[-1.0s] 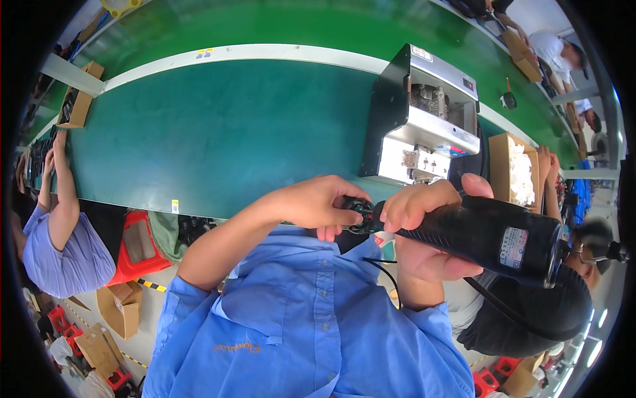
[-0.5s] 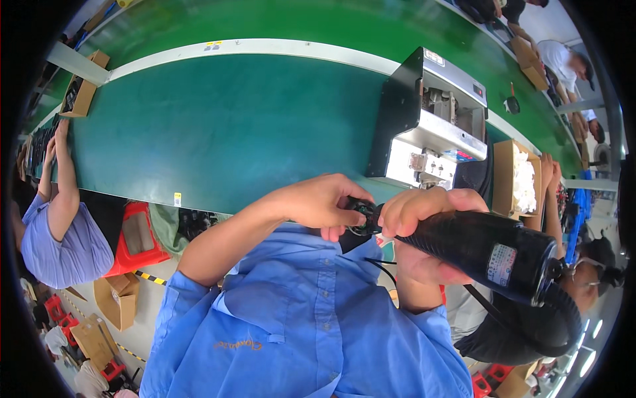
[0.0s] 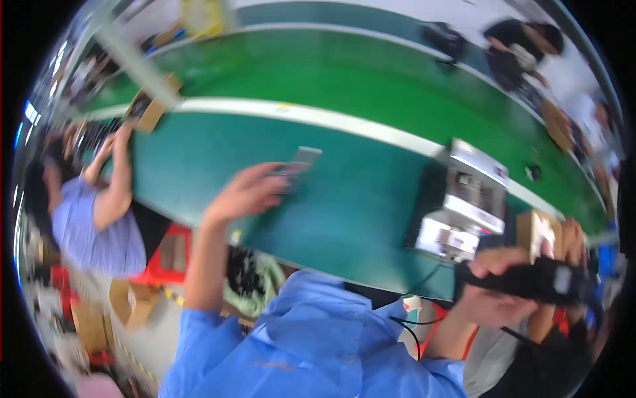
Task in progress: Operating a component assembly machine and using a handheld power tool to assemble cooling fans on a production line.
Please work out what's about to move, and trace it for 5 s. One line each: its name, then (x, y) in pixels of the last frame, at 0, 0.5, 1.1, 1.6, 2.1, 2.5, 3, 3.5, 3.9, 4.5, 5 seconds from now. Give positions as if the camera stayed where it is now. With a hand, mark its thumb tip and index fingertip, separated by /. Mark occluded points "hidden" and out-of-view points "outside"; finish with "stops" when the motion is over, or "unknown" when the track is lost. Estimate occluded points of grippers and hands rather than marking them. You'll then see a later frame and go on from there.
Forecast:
black electric screwdriver: (527, 282) (487, 252) (512, 255) (504, 257) (504, 249) (475, 250) hidden hidden hidden hidden (458, 252)
round black fan assembly with red wire: (286, 178) (195, 156) stops
left hand: (279, 184)/(288, 173) (185, 152)/(184, 154) (352, 154)/(354, 144) (403, 153)/(408, 149) (395, 155)/(400, 149) stops
right hand: (529, 300)/(544, 235) (443, 257)/(485, 223) (468, 263)/(481, 228) (470, 257)/(485, 229) (472, 254)/(462, 240) (473, 250)/(470, 232) (473, 249)/(476, 228) (475, 250)/(484, 224) (479, 248)/(469, 232) (477, 250)/(486, 224) (478, 248)/(485, 223)

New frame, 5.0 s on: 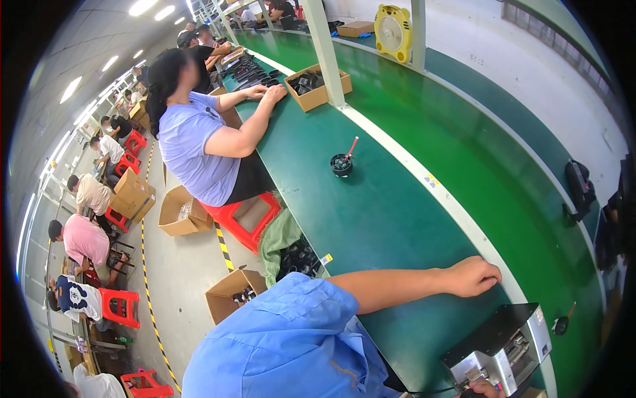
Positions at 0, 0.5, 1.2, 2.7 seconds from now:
black electric screwdriver: (471, 395) outside outside hidden
round black fan assembly with red wire: (560, 325) (560, 325) (560, 325) (405, 311)
left hand: (493, 282)/(497, 281) (491, 284)/(496, 285) (552, 304)/(544, 299) (430, 312)/(431, 311)
right hand: outside/(504, 387) outside/(499, 391) outside/(478, 392) outside/(487, 386)

